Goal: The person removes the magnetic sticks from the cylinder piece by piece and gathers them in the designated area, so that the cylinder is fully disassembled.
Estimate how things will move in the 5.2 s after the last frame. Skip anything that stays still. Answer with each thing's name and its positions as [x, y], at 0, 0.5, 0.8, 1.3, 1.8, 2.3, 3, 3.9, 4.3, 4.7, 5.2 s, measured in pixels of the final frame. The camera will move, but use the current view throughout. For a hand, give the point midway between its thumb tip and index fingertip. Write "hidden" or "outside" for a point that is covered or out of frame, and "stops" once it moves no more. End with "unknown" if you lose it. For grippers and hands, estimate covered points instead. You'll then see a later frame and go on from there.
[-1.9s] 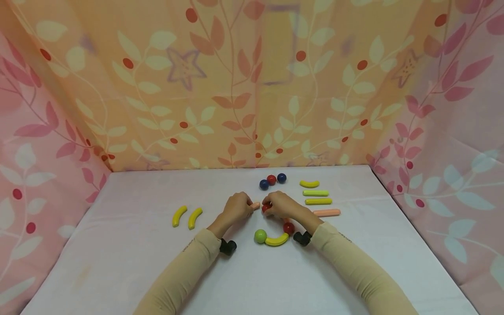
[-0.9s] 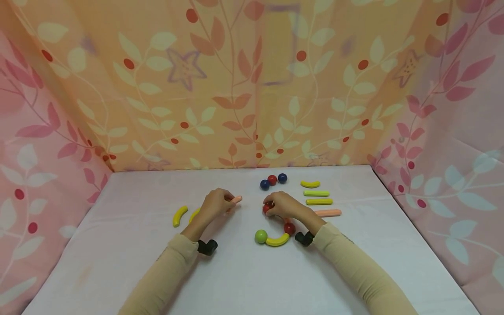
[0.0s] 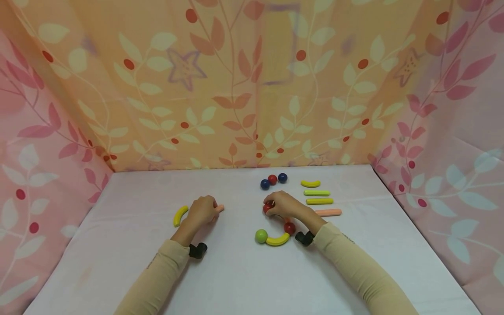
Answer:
red ball: [268, 209] [268, 209] [268, 209] [268, 209] [268, 210] [269, 207] [248, 190] [237, 182] stops
left hand: [218, 211] [218, 210] [224, 202] [259, 208] [271, 210] [271, 208] [251, 191] [238, 182] stops
right hand: [264, 210] [267, 210] [272, 210] [275, 212] stops

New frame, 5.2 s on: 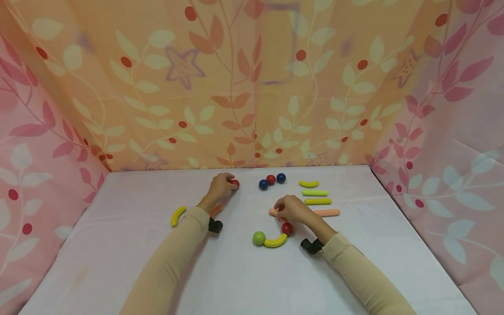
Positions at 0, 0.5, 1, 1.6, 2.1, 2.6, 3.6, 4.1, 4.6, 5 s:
pink curved stick: [276, 214] [276, 213] [276, 214] [278, 215] [278, 215] [278, 215] [265, 212] [256, 214] stops
red ball: [287, 229] [287, 229] [287, 229] [287, 229] [287, 229] [287, 226] [278, 214] [270, 217] stops
yellow curved stick: [276, 243] [276, 243] [276, 243] [276, 243] [276, 243] [277, 243] [284, 233] stops
green ball: [258, 238] [258, 238] [258, 238] [258, 238] [258, 238] [259, 237] [274, 244] [280, 247] stops
left hand: [235, 183] [236, 184] [236, 184] [239, 182] [257, 208] [264, 239] [277, 248] [281, 249] [258, 214] [259, 217]
right hand: [274, 215] [275, 215] [275, 215] [283, 214] [284, 222] [283, 227] [274, 217] [266, 218] stops

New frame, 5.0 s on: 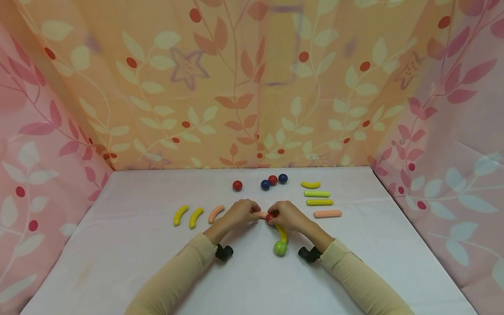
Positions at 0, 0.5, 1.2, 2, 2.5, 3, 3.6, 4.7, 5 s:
pink curved stick: [259, 214] [259, 216] [258, 209] [246, 211] [233, 216] [232, 217] hidden [230, 220] [230, 220]
left hand: [260, 217] [261, 219] [260, 212] [247, 214] [231, 222] [232, 220] [243, 217] [277, 243] [278, 243]

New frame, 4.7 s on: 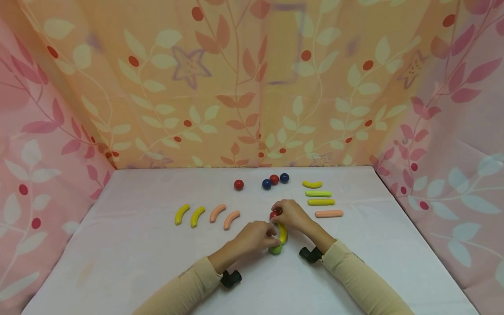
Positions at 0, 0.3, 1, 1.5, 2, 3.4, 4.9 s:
red ball: [274, 215] [274, 216] [275, 217] [276, 217] [278, 206] [250, 182] [250, 185]
left hand: [278, 243] [279, 242] [271, 241] [271, 241] [271, 244] [269, 240] [267, 240]
right hand: [270, 218] [271, 218] [272, 218] [272, 219] [276, 206] [248, 182] [259, 189]

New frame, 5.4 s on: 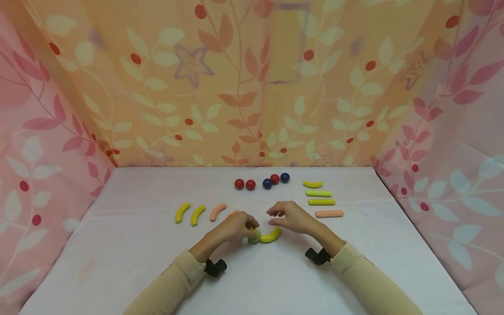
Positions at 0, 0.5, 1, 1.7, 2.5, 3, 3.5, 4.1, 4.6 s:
green ball: [254, 236] [255, 235] [255, 235] [250, 223] [245, 214] [234, 199] [226, 187] stops
left hand: [258, 235] [258, 238] [257, 237] [253, 225] [247, 215] [236, 199] [226, 188] stops
right hand: [266, 220] [266, 241] [265, 241] [267, 241] [268, 241] [267, 241] [266, 241] [266, 241] [266, 237]

